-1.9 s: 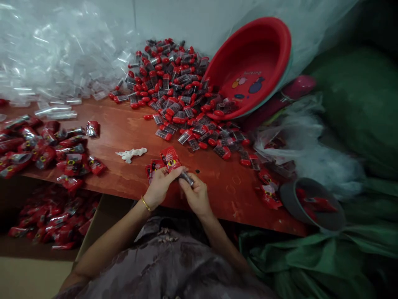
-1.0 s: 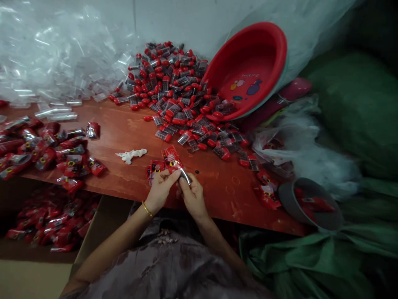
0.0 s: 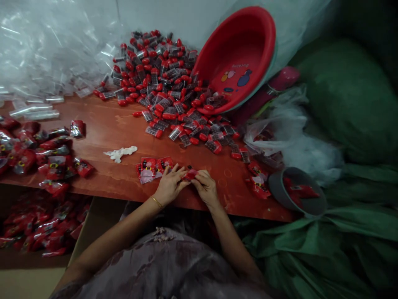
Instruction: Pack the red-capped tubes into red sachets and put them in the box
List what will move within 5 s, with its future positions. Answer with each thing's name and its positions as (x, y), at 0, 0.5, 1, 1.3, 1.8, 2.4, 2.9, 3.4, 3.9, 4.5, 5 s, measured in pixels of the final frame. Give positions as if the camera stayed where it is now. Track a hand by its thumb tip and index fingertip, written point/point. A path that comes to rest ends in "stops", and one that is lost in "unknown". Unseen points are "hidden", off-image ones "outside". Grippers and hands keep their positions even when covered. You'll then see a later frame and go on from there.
red printed sachet: (190, 174) (190, 175) (189, 175) (190, 180) (91, 147) hidden hidden hidden hidden hidden hidden
red printed sachet: hidden hidden hidden hidden (167, 165) (167, 165) (167, 165) (170, 158) (179, 152) (173, 164) (173, 165)
left hand: (188, 181)/(190, 172) (189, 183)/(189, 172) (187, 181)/(189, 173) (185, 181)/(187, 176) (124, 155)/(125, 158) (135, 158)/(134, 153) (167, 167)/(168, 163) (167, 163)/(164, 152) (164, 160)/(161, 154) (177, 164)/(175, 162) (174, 161)/(169, 166)
right hand: (193, 178)/(188, 177) (194, 179)/(189, 178) (193, 178)/(189, 181) (187, 180)/(187, 182) (209, 136)/(217, 129) (192, 160)/(196, 149) (189, 163)/(189, 158) (175, 161)/(174, 170) (183, 155)/(182, 165) (181, 163)/(176, 168) (199, 173)/(199, 167)

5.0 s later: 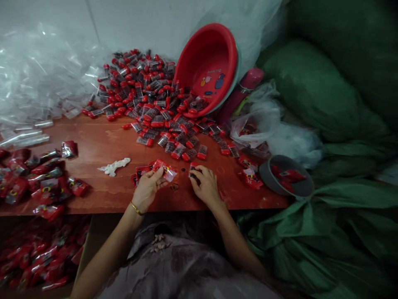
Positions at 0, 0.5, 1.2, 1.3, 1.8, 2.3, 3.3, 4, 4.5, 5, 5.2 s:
red printed sachet: (165, 171) (162, 171) (167, 177) (167, 174) (158, 170) (151, 166) (157, 168) (152, 177) (26, 195) (40, 194) (40, 194)
red-capped tube: (195, 169) (189, 174) (179, 188) (179, 186) (169, 177) (165, 177) (163, 179) hidden hidden hidden hidden
red-capped tube: (202, 152) (202, 152) (202, 152) (202, 152) (202, 152) (202, 152) (202, 152) (202, 152) (200, 154) (200, 158) (199, 162)
left hand: (165, 167)/(162, 173) (164, 169)/(162, 173) (170, 174)/(170, 173) (172, 176)/(171, 173) (170, 171)/(167, 176) (162, 170)/(166, 175) (169, 174)/(171, 179) (160, 183)/(165, 189) (22, 196)/(34, 191) (100, 175)/(98, 169) (121, 166)/(115, 165)
right hand: (192, 175)/(191, 169) (190, 176)/(192, 175) (184, 187)/(183, 186) (184, 185)/(183, 184) (174, 180)/(174, 179) (169, 181)/(169, 182) (164, 183)/(164, 185) (156, 186)/(168, 180) (195, 161)/(198, 158) (196, 161)/(200, 154) (193, 167)/(199, 159)

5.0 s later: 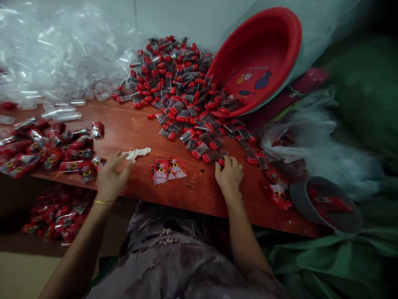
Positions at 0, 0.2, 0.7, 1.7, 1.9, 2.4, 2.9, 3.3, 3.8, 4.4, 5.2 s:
red printed sachet: (177, 169) (177, 169) (177, 169) (182, 162) (181, 167) (187, 168) (188, 166) (191, 174) (189, 169) (190, 174) (188, 173)
red-capped tube: (222, 161) (221, 165) (220, 163) (225, 163) (225, 163) (223, 162) (214, 171) (203, 193) (199, 194) stops
left hand: (123, 159)/(121, 152) (141, 154)/(136, 152) (156, 153)/(154, 143) (184, 166)/(181, 164) (189, 168)/(184, 167) (190, 163)/(184, 167) (187, 164)/(183, 168) (192, 169)/(188, 175) (191, 171)/(185, 176) (192, 172)/(185, 179) (191, 174)/(187, 177)
right hand: (218, 164)/(224, 157) (214, 170)/(221, 162) (214, 169)/(219, 161) (187, 164)/(186, 172) (190, 167)/(187, 173) (226, 166)/(217, 156) (218, 174)/(215, 172) (209, 193)/(206, 195) (205, 193)/(202, 195) (201, 191)/(199, 195) (204, 192)/(201, 196)

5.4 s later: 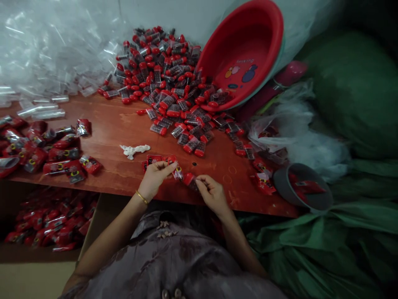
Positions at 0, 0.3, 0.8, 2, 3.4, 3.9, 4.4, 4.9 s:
red printed sachet: (175, 169) (174, 167) (176, 172) (169, 161) (91, 149) stops
red-capped tube: (192, 181) (190, 189) (187, 186) (178, 171) hidden hidden hidden hidden
red printed sachet: hidden hidden hidden hidden (171, 161) (161, 164) (161, 158) (174, 150)
left hand: (180, 164)/(172, 170) (176, 161)/(171, 169) (179, 169)/(177, 168) (178, 165)/(176, 167) (162, 167)/(155, 158) (156, 164)/(154, 158) (159, 156)/(158, 166) (161, 157)/(154, 147)
right hand: (197, 182)/(194, 184) (195, 185)/(193, 190) (191, 180)/(187, 185) (179, 176)/(180, 174) (176, 164)/(176, 163) (167, 163)/(167, 163) (164, 159)/(166, 157) (178, 151)/(177, 158)

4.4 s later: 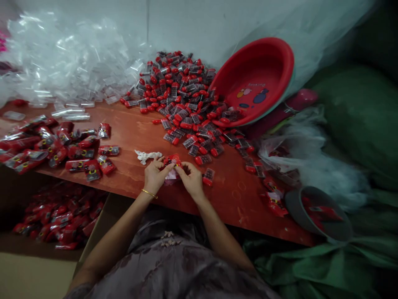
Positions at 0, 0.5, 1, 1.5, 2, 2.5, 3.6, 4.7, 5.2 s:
red printed sachet: (173, 165) (186, 159) (182, 167) (188, 169) (192, 171) (190, 171) (186, 170) (183, 169) (182, 165)
red-capped tube: (208, 177) (208, 177) (208, 177) (206, 175) (199, 190) (196, 190) (200, 184) (194, 180) (194, 182)
left hand: (171, 164)/(170, 172) (173, 165)/(167, 155) (187, 167)/(180, 170) (189, 166)/(183, 170) (194, 169)/(187, 174) (192, 168)/(188, 171) (195, 177)/(190, 173) (195, 176)/(190, 175) (201, 174)/(199, 176)
right hand: (176, 167)/(178, 165) (190, 161)/(188, 167) (190, 169)/(184, 171) (212, 179)/(206, 174) (204, 191)/(201, 193) (200, 191)/(196, 192) (201, 184)/(197, 185) (195, 183)/(190, 185) (191, 184)/(185, 184)

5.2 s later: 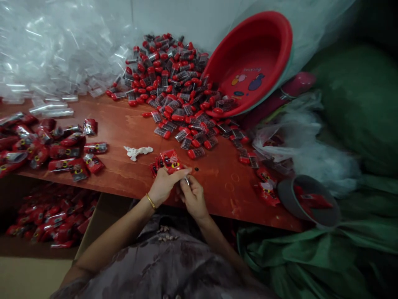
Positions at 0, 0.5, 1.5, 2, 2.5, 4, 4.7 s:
red printed sachet: (171, 161) (174, 160) (198, 171) (204, 182) (203, 182) (55, 180) (55, 180)
red-capped tube: (196, 153) (196, 153) (196, 153) (196, 153) (196, 153) (195, 163) (197, 162)
left hand: (189, 170)/(189, 172) (186, 176)/(187, 178) (196, 179)/(200, 173) (199, 188)/(200, 179) (197, 187)/(196, 180) (164, 166)/(162, 158) (167, 165)/(168, 162)
right hand: (181, 180)/(176, 179) (184, 178)/(179, 177) (199, 180)/(199, 169) (205, 187)/(199, 184) (202, 187)/(198, 182) (194, 166)/(195, 156) (196, 167)/(197, 160)

